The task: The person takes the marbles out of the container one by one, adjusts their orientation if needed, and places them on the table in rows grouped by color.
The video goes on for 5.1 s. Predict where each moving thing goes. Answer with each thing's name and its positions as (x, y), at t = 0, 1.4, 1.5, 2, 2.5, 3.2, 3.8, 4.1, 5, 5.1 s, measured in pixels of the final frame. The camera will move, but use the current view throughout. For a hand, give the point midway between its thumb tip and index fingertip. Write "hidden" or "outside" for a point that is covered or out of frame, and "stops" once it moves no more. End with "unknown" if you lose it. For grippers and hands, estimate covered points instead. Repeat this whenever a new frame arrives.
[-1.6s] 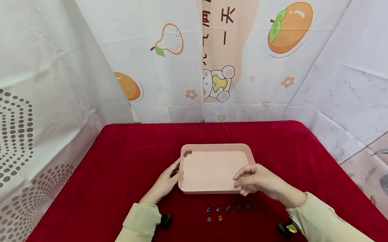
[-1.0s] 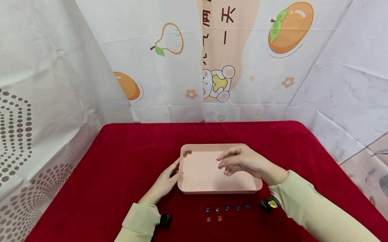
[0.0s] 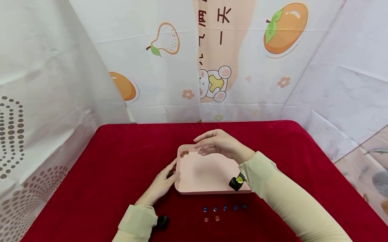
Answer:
right hand: (195, 144) (186, 147) (186, 147) (182, 152) (179, 156) (178, 156) (177, 160) (177, 160) (180, 154) (180, 153)

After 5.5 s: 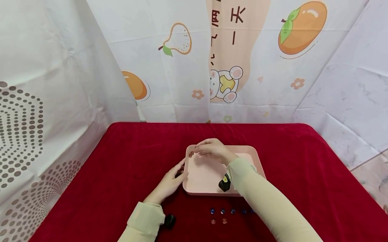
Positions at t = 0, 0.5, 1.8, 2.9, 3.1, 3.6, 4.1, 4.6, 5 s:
amber glass marble: (195, 149) (197, 146) (205, 164) (223, 188) (227, 193) (237, 202) (239, 214) (236, 219) (236, 219)
right hand: (193, 149) (196, 147) (205, 167) (223, 192) (227, 197) (237, 207) (239, 219) (236, 224) (235, 225)

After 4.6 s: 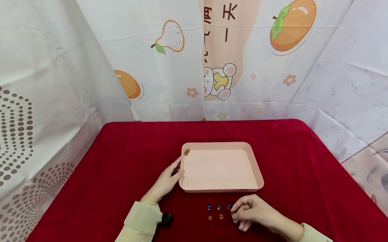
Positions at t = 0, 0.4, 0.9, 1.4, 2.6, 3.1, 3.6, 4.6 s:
right hand: (232, 219) (231, 220) (230, 221) (232, 217) (222, 185) (212, 172) (203, 158) (192, 144)

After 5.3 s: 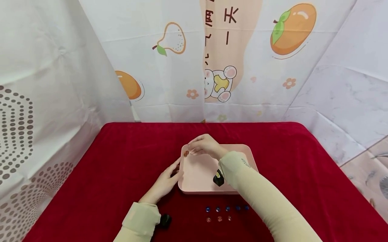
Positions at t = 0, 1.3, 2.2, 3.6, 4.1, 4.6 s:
amber glass marble: (187, 153) hidden hidden (195, 149) (199, 157) (201, 166)
right hand: (186, 147) (182, 157) (182, 157) (194, 150) (197, 159) (199, 170)

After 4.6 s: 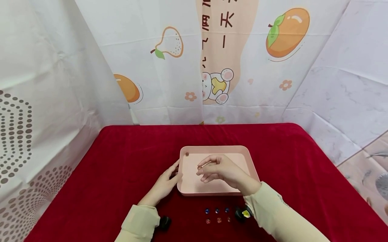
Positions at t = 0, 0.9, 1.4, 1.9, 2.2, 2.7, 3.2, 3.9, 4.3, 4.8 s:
amber glass marble: (199, 167) (212, 185) (226, 196) (235, 204) (239, 210) (241, 216) stops
right hand: (197, 171) (211, 191) (225, 202) (234, 209) (238, 216) (240, 222) (239, 221) (239, 221) (240, 220) (234, 204)

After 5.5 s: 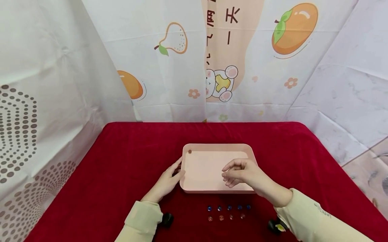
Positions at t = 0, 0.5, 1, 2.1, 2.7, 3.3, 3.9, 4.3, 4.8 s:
right hand: (222, 176) (216, 161) (207, 154) (198, 143) (194, 143) (188, 147) (187, 151) (186, 153) (185, 155)

